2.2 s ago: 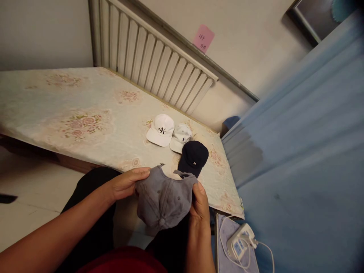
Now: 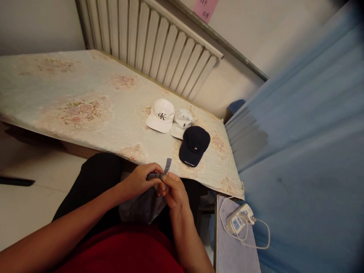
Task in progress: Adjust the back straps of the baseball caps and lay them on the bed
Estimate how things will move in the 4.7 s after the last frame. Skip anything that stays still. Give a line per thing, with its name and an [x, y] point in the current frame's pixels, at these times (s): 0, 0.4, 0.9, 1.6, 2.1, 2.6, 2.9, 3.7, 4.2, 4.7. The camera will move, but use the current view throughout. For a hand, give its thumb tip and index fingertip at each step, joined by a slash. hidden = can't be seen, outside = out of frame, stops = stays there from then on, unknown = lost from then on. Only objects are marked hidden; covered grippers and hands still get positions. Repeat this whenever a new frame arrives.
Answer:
gray baseball cap: [143, 202] [142, 204] [144, 202] [143, 202] [143, 203] [142, 203] [143, 203] [145, 202] [144, 203] [148, 194]
left hand: [160, 178]/[162, 176] [160, 178]/[162, 176] [157, 173]/[159, 170] [156, 171]/[157, 167] [158, 174]/[159, 170] [160, 176]/[161, 173] [159, 177]/[160, 173] [159, 178]/[160, 176] [160, 179]/[159, 176] [166, 165]/[165, 160]
right hand: [163, 175]/[162, 179] [163, 175]/[162, 180] [166, 174]/[164, 176] [164, 177]/[161, 181] [161, 177]/[158, 181] [161, 176]/[160, 183] [162, 175]/[161, 182] [162, 177]/[164, 175] [161, 178]/[163, 174] [166, 164]/[168, 159]

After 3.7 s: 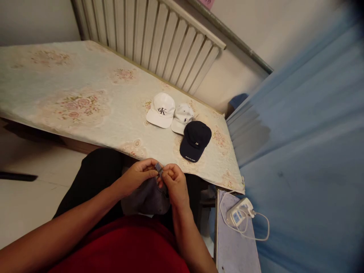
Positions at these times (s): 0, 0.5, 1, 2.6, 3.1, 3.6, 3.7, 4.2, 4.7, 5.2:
gray baseball cap: [146, 197] [145, 198] [149, 189] [168, 151] [165, 154] [161, 152] stops
left hand: [159, 173]/[161, 171] [161, 174]/[160, 171] [166, 160]/[166, 155] [172, 146]/[174, 142] [168, 152]/[169, 147] [168, 154]/[169, 150] [169, 155]/[169, 151] [168, 159]/[172, 156] stops
right hand: [162, 172]/[164, 170] [162, 173]/[164, 169] [167, 159]/[169, 154] unknown

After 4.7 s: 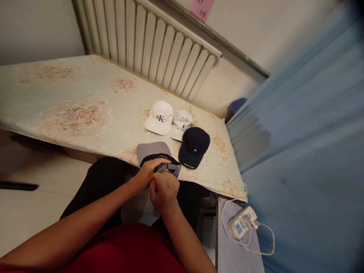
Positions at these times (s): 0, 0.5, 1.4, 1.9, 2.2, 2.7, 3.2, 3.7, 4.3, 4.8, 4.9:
left hand: [165, 170]/[170, 164] [166, 170]/[170, 165] [162, 178]/[163, 178] [162, 176]/[160, 177] [163, 175]/[160, 177] [162, 176]/[161, 177] [163, 176]/[162, 175] [165, 174]/[162, 171] [163, 172]/[164, 170] [162, 174]/[164, 172] [162, 174]/[164, 173]
right hand: [157, 178]/[152, 178] [172, 170]/[170, 162] [165, 170]/[164, 174] [166, 170]/[167, 174] [166, 170]/[168, 170] [165, 171]/[166, 170] [167, 170]/[167, 169] [166, 169]/[168, 167] stops

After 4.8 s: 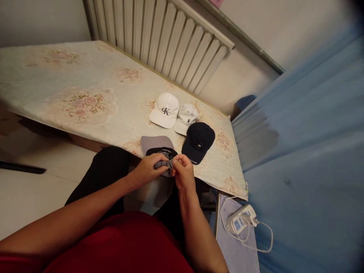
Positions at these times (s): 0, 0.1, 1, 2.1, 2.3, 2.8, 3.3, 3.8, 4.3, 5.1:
left hand: [166, 166]/[168, 165] [166, 167]/[168, 165] [165, 169]/[167, 168] [168, 170]/[168, 170] [167, 169]/[167, 168] [167, 169]/[166, 165] [165, 165]/[162, 164] [164, 165]/[161, 165] [158, 167]/[155, 167] [163, 169]/[159, 174]
right hand: [173, 160]/[175, 161] [172, 161]/[175, 161] [171, 164]/[172, 165] [169, 166]/[170, 168] [169, 167]/[169, 166] [165, 170]/[166, 164] [164, 170]/[165, 164] [162, 171]/[163, 164] [165, 171]/[165, 165] [163, 173]/[162, 168]

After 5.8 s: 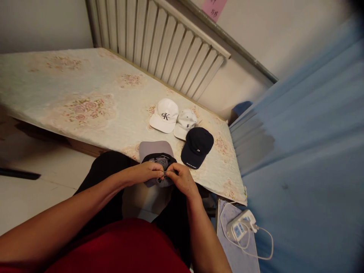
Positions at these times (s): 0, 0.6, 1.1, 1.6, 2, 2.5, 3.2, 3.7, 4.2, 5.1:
gray baseball cap: [158, 162] [156, 164] [155, 172] [155, 178] [154, 184] [152, 202] [154, 199] [156, 198] [154, 201] [151, 201]
right hand: [167, 172]/[167, 175] [173, 167]/[173, 170] [176, 161]/[177, 164] [177, 159]/[177, 163] [174, 173]/[175, 172] [177, 173]/[178, 174] [179, 174]/[179, 176] [180, 177]/[180, 179] [172, 181]/[173, 184] [171, 178]/[173, 182]

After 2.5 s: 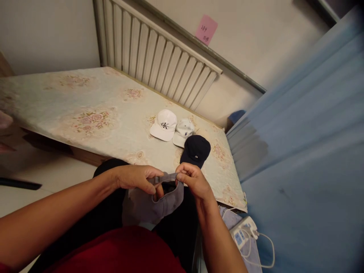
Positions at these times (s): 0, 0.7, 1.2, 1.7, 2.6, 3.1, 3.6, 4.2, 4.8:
gray baseball cap: [154, 202] [155, 199] [157, 200] [155, 202] [152, 202] [150, 202] [154, 202] [158, 199] [158, 167]
left hand: [155, 197]/[164, 191] [159, 181]/[158, 188] [163, 178]/[162, 188] [168, 182]/[166, 190] [161, 185]/[159, 189] [159, 189]/[159, 190] [158, 187]/[154, 191] [160, 194]/[164, 197] [160, 155]/[164, 154]
right hand: [175, 175]/[176, 177] [177, 177]/[177, 179] [179, 181]/[179, 183] [171, 183]/[172, 187] [171, 181]/[172, 185] [167, 183]/[169, 188] [178, 180]/[180, 185] [183, 172]/[182, 175] [190, 170]/[189, 171]

